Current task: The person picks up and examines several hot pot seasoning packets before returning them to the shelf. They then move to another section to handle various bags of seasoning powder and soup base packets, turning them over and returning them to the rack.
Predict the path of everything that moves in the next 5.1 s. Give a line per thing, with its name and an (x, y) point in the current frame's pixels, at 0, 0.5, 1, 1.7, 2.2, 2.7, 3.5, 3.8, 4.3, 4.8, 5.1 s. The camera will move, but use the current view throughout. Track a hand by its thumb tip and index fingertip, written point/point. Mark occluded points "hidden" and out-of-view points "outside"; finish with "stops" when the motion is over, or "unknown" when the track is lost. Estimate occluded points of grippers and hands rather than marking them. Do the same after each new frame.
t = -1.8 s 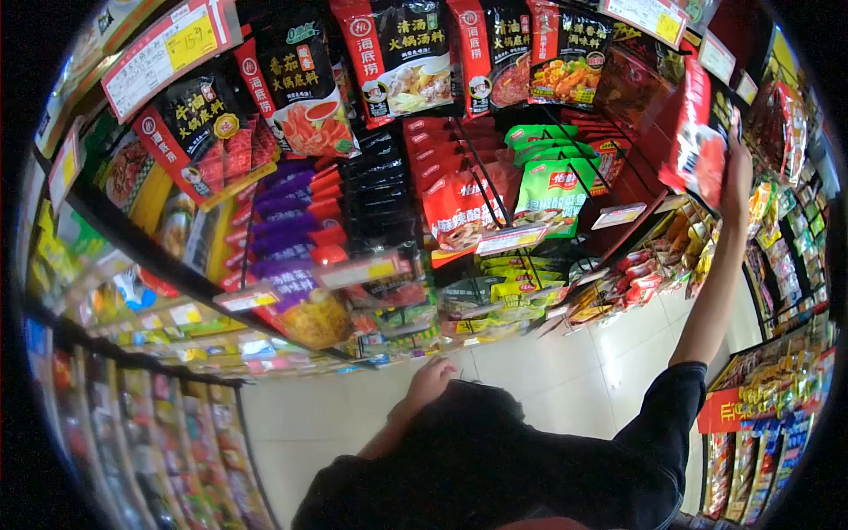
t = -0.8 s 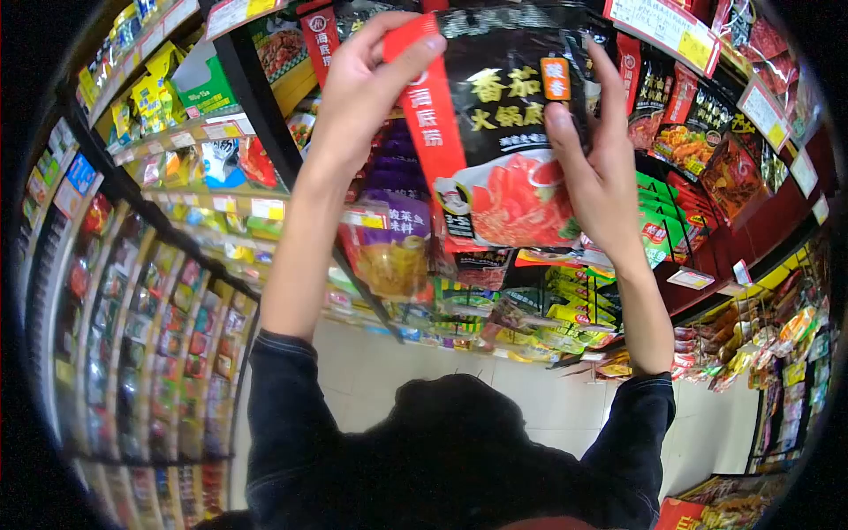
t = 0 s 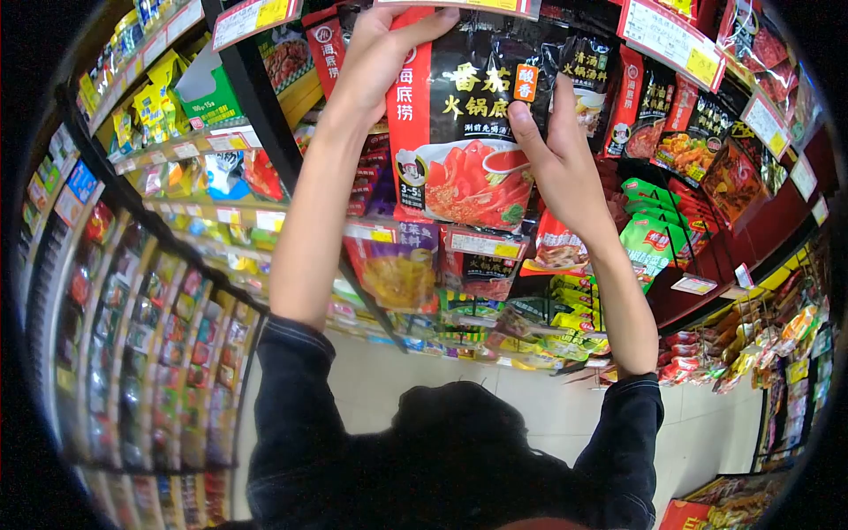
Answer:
black and red tomato hot pot base packet: (470, 117) (478, 82) (519, 93) stops
black and red clear-oil spicy hot pot base packet: (482, 268) (482, 268) (482, 268) (480, 272) (479, 292) (476, 293) (522, 352) (534, 350) (543, 356) stops
left hand: (439, 16)/outside (418, 57)/(418, 26) (460, 314)/(452, 291) (476, 306)/(467, 291) (467, 332)/(460, 324) (466, 350)/(461, 339) (488, 388)/(486, 369) (497, 383)/(497, 361) (505, 388)/(505, 360) stops
right hand: (517, 103)/(537, 69) (508, 67)/(534, 57) (629, 425)/(631, 392) (657, 484)/(682, 435) (674, 484)/(699, 437) (687, 475)/(704, 439) (700, 468)/(713, 423) (718, 467)/(732, 439) (715, 486)/(728, 448) (698, 493)/(719, 431) (718, 481)/(737, 451)

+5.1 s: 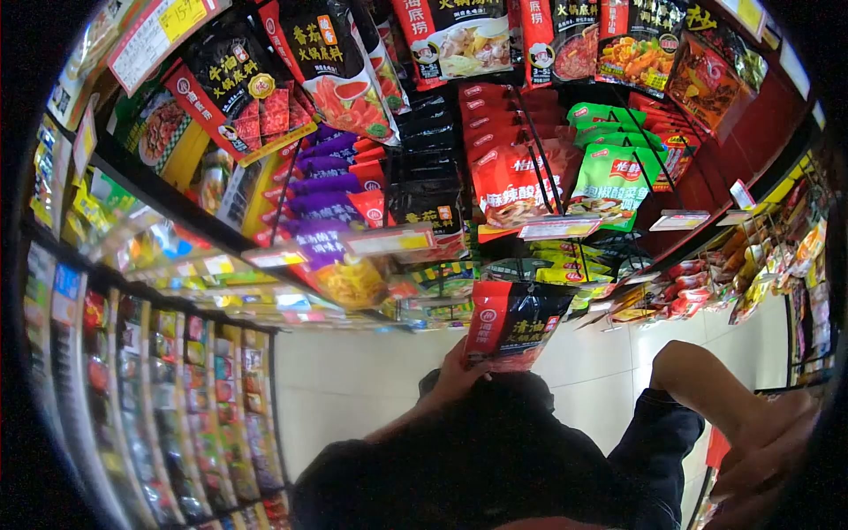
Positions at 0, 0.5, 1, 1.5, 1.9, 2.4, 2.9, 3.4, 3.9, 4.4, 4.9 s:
black and red clear-oil spicy hot pot base packet: (517, 326) (517, 326) (517, 327) (516, 329) (521, 332) (612, 265) (714, 182) (717, 138) (634, 74) (568, 54) (504, 24)
left hand: (490, 364)/(484, 337) (490, 364)/(483, 334) (491, 364)/(484, 335) (491, 366)/(486, 339) (493, 371)/(486, 343) (555, 364)/(546, 312) (685, 21)/(650, 0) outside outside (539, 329)/(547, 330) (425, 292)/(412, 274)
right hand: outside (708, 529)/(708, 511) outside/(712, 528) outside/(678, 517) (718, 492)/(733, 460) (637, 282)/(661, 210) (710, 110)/(709, 50) (708, 66)/(708, 14) (643, 39)/outside (592, 13)/outside (667, 58)/(673, 27)

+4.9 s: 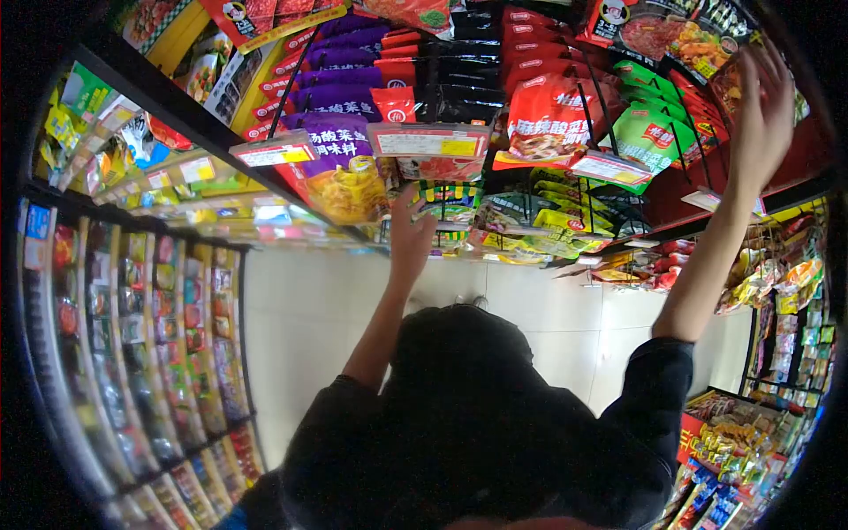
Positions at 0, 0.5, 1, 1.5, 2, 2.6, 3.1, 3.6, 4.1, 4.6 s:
black and red tomato hot pot base packet: (435, 135) (440, 138) (457, 198) (471, 269) (373, 27) outside outside outside (403, 13) (403, 13)
left hand: (430, 214)/(418, 193) (431, 201)/(423, 180) (446, 268)/(442, 248) (464, 347)/(467, 321) outside unknown
right hand: (748, 62)/(759, 43) (564, 263)/(556, 258) (493, 255)/(517, 194) (527, 303)/(522, 266) (494, 85)/outside (418, 38)/outside (430, 47)/outside outside (562, 86)/(553, 50) (520, 253)/(512, 246)

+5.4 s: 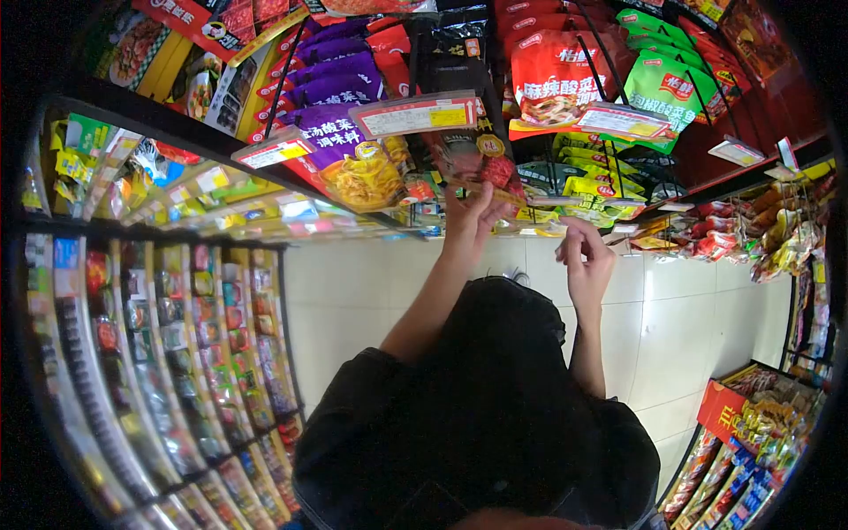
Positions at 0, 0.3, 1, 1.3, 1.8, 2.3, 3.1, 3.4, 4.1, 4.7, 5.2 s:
black and red beef tallow hot pot base packet with gold edge: (470, 152) (483, 173) (488, 211) (501, 266) (211, 105) (178, 43) (245, 2) (271, 32) (205, 21) stops
black and red tomato hot pot base packet: (437, 56) (437, 56) (437, 56) (437, 56) (437, 56) (437, 56) (437, 56) (437, 56) (437, 56) (456, 159) (477, 188)
left hand: (485, 187)/(472, 177) (507, 212)/(495, 188) (448, 236)/(449, 208) (464, 242)/(445, 218) (88, 117)/(83, 136) unknown
right hand: (570, 230)/(562, 222) (529, 213)/(535, 163) (545, 221)/(544, 206) (545, 290)/(539, 260) (175, 147)/(103, 68) unknown

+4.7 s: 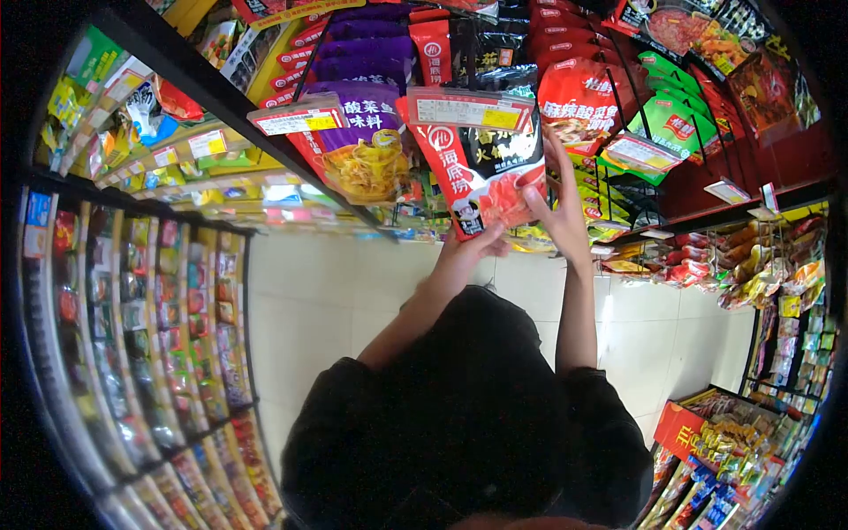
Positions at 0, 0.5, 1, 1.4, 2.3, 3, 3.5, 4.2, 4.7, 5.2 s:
black and red tomato hot pot base packet: (480, 162) (506, 192) (563, 223) outside outside outside outside stops
black and red tomato hot pot base packet: (466, 56) (466, 56) (466, 56) (466, 56) (466, 56) (466, 56) (466, 56) (466, 56) (479, 82) (508, 185)
left hand: (499, 224)/(496, 212) (491, 293)/(487, 281) (362, 254)/(363, 237) unknown
right hand: (523, 187)/(555, 135) (542, 210)/(569, 150) (637, 253)/(644, 183) unknown

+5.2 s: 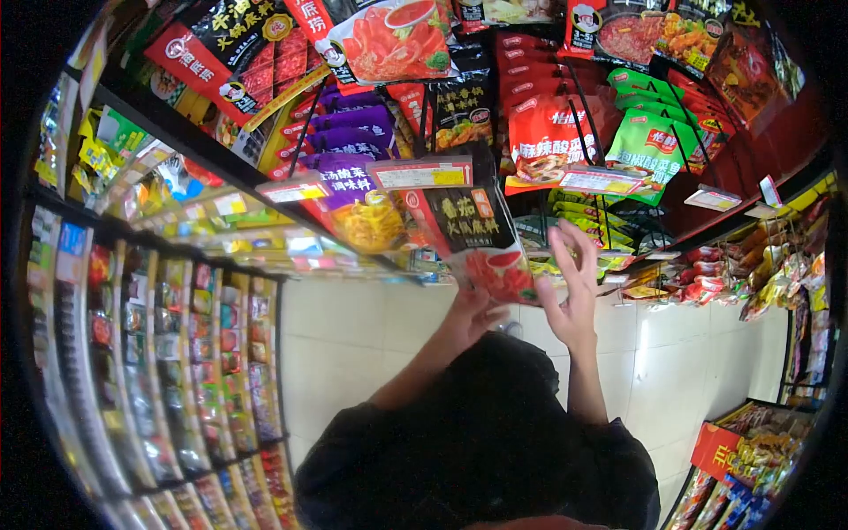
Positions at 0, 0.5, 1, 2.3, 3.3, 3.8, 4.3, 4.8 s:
black and red tomato hot pot base packet: (474, 232) (518, 295) (374, 146) (365, 29) (371, 40) stops
black and red spicy stir-fry pot seasoning packet: (450, 114) (450, 114) (450, 114) (450, 114) (450, 114) (439, 160) (448, 243) (613, 300)
left hand: (480, 289)/(492, 271) (470, 358)/(475, 345) (271, 71)/(281, 18) (236, 20)/(216, 3) (441, 165)/(449, 155) (434, 225)/(416, 205) (414, 320)/(403, 304) (507, 366)/(504, 335)
right hand: (537, 276)/(548, 231) (536, 284)/(564, 223) (369, 95)/(332, 16) outside (548, 297)/(543, 296) (541, 281)/(537, 277) (491, 271)/(508, 201) (606, 322)/(631, 273)

